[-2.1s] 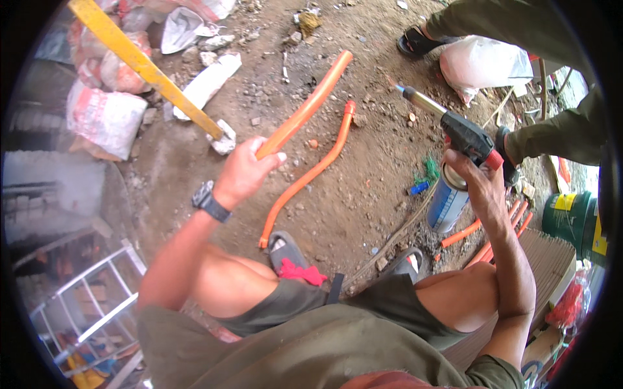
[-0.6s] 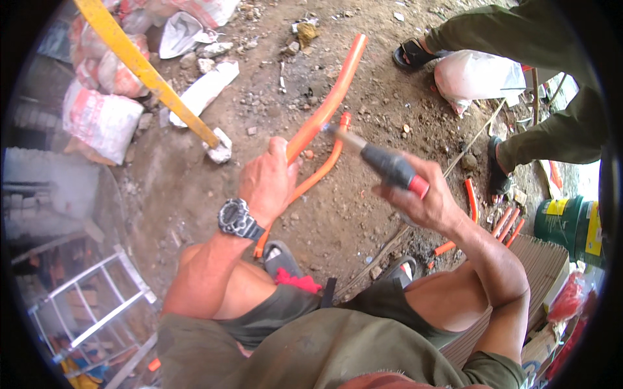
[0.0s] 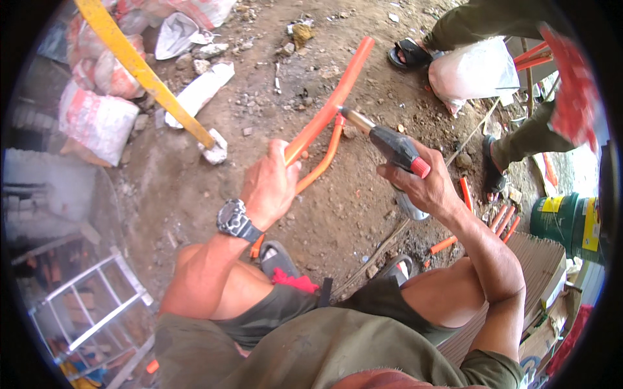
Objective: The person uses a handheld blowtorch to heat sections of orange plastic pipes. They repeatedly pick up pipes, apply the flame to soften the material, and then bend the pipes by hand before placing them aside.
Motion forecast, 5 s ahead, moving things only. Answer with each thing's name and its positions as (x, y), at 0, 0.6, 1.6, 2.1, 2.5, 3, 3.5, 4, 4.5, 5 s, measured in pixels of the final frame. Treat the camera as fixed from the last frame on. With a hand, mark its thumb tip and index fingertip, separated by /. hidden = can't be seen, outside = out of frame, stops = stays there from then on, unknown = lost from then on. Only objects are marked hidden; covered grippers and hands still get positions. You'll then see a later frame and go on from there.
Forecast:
blowtorch with gas canister: (401, 163) (400, 160) (398, 170) (398, 173) (389, 180) (417, 154) (404, 169) (417, 152) (424, 150) (436, 140)
long curved orange pipe: (329, 109) (321, 117) (325, 126) (322, 126) (321, 127) (329, 133) (329, 135) (328, 131) (337, 131) (345, 141)
left hand: (295, 165)/(285, 149) (284, 173)/(273, 158) (283, 180)/(274, 164) (285, 177)/(275, 164) (287, 176)/(276, 164) (288, 179)/(280, 169) (285, 178)/(278, 168) (291, 174)/(285, 169) (299, 166)/(300, 169) (283, 147)/(298, 179)
right hand: (381, 183)/(380, 150) (384, 172)/(380, 142) (380, 179)/(373, 152) (381, 181)/(376, 155) (375, 189)/(366, 156) (399, 153)/(398, 145) (392, 171)/(386, 154) (400, 152)/(399, 146) (413, 140)/(413, 127) (423, 129)/(424, 118)

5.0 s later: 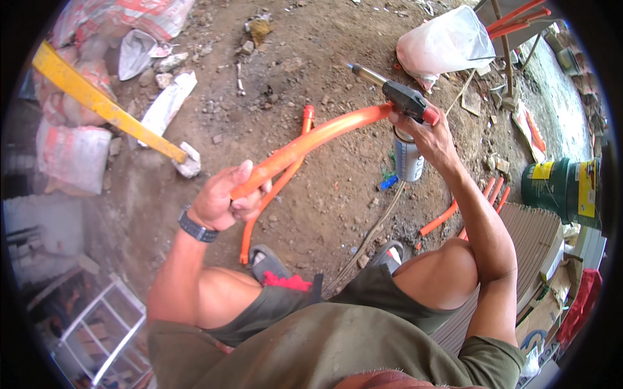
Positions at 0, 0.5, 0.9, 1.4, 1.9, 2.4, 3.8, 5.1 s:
blowtorch with gas canister: (407, 124) (402, 125) (401, 128) (399, 129) (396, 125) (321, 153) (330, 150) (409, 125)
long curved orange pipe: (307, 142) (300, 135) (298, 133) (294, 125) (302, 166) (274, 194) (263, 191) (304, 180)
left hand: (243, 160)/(264, 190) (233, 155)/(261, 187) (232, 152)/(261, 183) (228, 149)/(259, 178) (275, 210)/(297, 197) (297, 200)/(287, 207) (268, 201)/(263, 196) (289, 196)/(282, 182)
right hand: (391, 116)/(392, 103) (385, 116)/(386, 105) (387, 116)/(386, 109) (386, 118)/(385, 111) (380, 129)/(381, 112) (320, 170)/(317, 142) (319, 165)/(313, 143) (390, 139)/(393, 100)

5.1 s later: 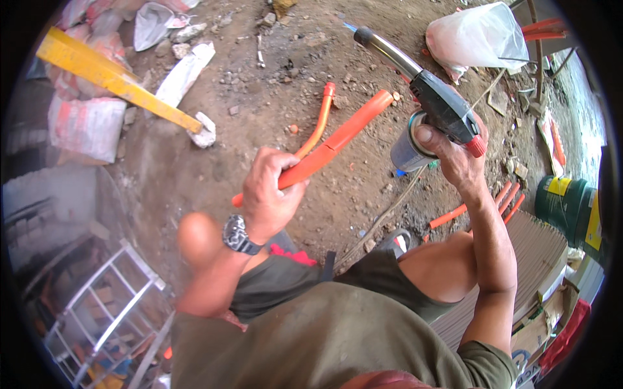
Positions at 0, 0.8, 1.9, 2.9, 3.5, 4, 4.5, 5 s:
blowtorch with gas canister: (431, 122) (487, 170) (361, 135) (379, 97) (376, 98) (383, 100) (365, 102) (372, 97)
long curved orange pipe: (319, 158) (345, 177) stops
left hand: (301, 177)/(294, 163) (372, 191)/(352, 130) (314, 145)/(297, 107) (373, 114)/(365, 90) (373, 115)/(359, 91) (367, 113)/(359, 90) (355, 112)/(338, 90) (360, 106)/(343, 85)
right hand: (410, 135)/(418, 93) (350, 111)/(355, 81) (325, 140)/(343, 134) (430, 132)/(433, 126) (412, 143)/(416, 130) (392, 153)/(395, 139) (376, 169)/(380, 159) (362, 182)/(359, 173)

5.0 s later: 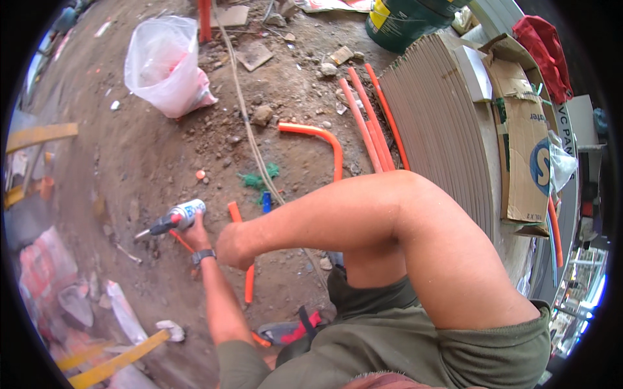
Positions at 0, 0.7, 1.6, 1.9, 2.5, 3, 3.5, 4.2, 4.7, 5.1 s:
long curved orange pipe: (249, 266) (249, 266) (246, 251) (245, 253) (205, 278) (183, 304) (153, 328) outside outside (434, 385)
L-shaped orange pipe: (332, 139) (332, 139) (326, 130) (334, 121) (303, 178) stops
left hand: (199, 209)/(178, 210) (201, 213)/(175, 213) (253, 272)/(242, 268) (253, 270)/(244, 265) (230, 295)/(223, 295) (198, 298)/(210, 296) (174, 335)/(180, 320) outside outside outside/(481, 377)
right hand: (247, 262)/(241, 257) (254, 294)/(245, 291) (325, 138)/(328, 129) (330, 126)/(337, 126) (273, 138)/(271, 110) (223, 251)/(222, 231) (161, 283)/(139, 268) outside unknown

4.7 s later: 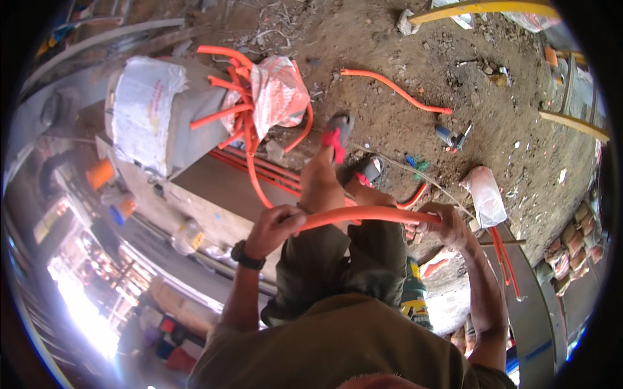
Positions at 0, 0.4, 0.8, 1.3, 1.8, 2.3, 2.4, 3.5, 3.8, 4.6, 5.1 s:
long curved orange pipe: (358, 213) (255, 190) (229, 189) (247, 195) (226, 173) (232, 155) (233, 153) (242, 156) stops
orange pipe with bent end: (307, 128) (307, 128) (307, 128) (307, 128) (308, 129) (348, 102) (353, 101) (260, 148) (214, 160) (245, 216) (229, 205)
gently curved orange pipe: (254, 177) (254, 177) (254, 177) (254, 177) (254, 177) (254, 177) (254, 177) (270, 157) (258, 175) (250, 228) (243, 215)
left hand: (301, 218)/(304, 220) (241, 235)/(251, 231) (227, 233)/(235, 230) (241, 239)/(248, 236) (225, 213)/(231, 216) (222, 191)/(224, 189) (220, 187)/(220, 185) (273, 165)/(276, 169) (264, 189)/(276, 185) (264, 270)/(271, 266) (256, 252)/(265, 246)
right hand: (421, 224)/(419, 218) (392, 171)/(393, 174) (328, 141)/(337, 140) (341, 129)/(345, 129) (310, 123)/(319, 122) (366, 107)/(362, 120) (378, 109)/(366, 121) (326, 164)/(329, 171) (275, 171)/(280, 179) (270, 111)/(275, 109) (290, 129)/(295, 138)

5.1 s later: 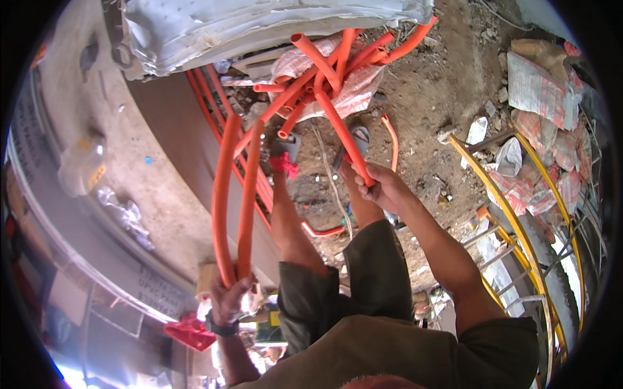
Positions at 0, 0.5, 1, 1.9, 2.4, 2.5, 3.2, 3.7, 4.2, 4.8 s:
orange pipe with bent end: (247, 204) (262, 214) (243, 203) (261, 188) (259, 188) (259, 189) (261, 184) (261, 185) (273, 187) (274, 187)
gently curved orange pipe: (220, 202) (233, 206) (233, 218) (247, 200) (244, 201) (244, 202) (243, 200) (243, 204) (251, 210) (254, 211)
short orange pipe: (345, 136) (331, 169) (280, 235) (293, 239) (292, 240) (292, 240) (294, 244) (294, 247) (300, 251) (303, 253)
reddish-orange pipe: (371, 51) (371, 51) (371, 51) (362, 75) (358, 78) (366, 77) (400, 70) (423, 75) (387, 82) (371, 74)
left hand: (250, 279)/(244, 263) (274, 270)/(271, 256) (289, 257)/(287, 236) (305, 258)/(302, 240) (305, 262)/(301, 243) (304, 262)/(300, 243) (307, 266)/(305, 248) (306, 270)/(305, 250) (311, 274)/(309, 254) (314, 278)/(314, 257)
right hand: (369, 165)/(359, 171) (342, 217)/(337, 211) (314, 268)/(316, 248) (376, 66)/(381, 55) (381, 67)/(379, 62) (387, 65)/(385, 60) (431, 70)/(441, 59) (459, 73)/(481, 82) (430, 77)/(446, 72) (404, 65)/(403, 54)

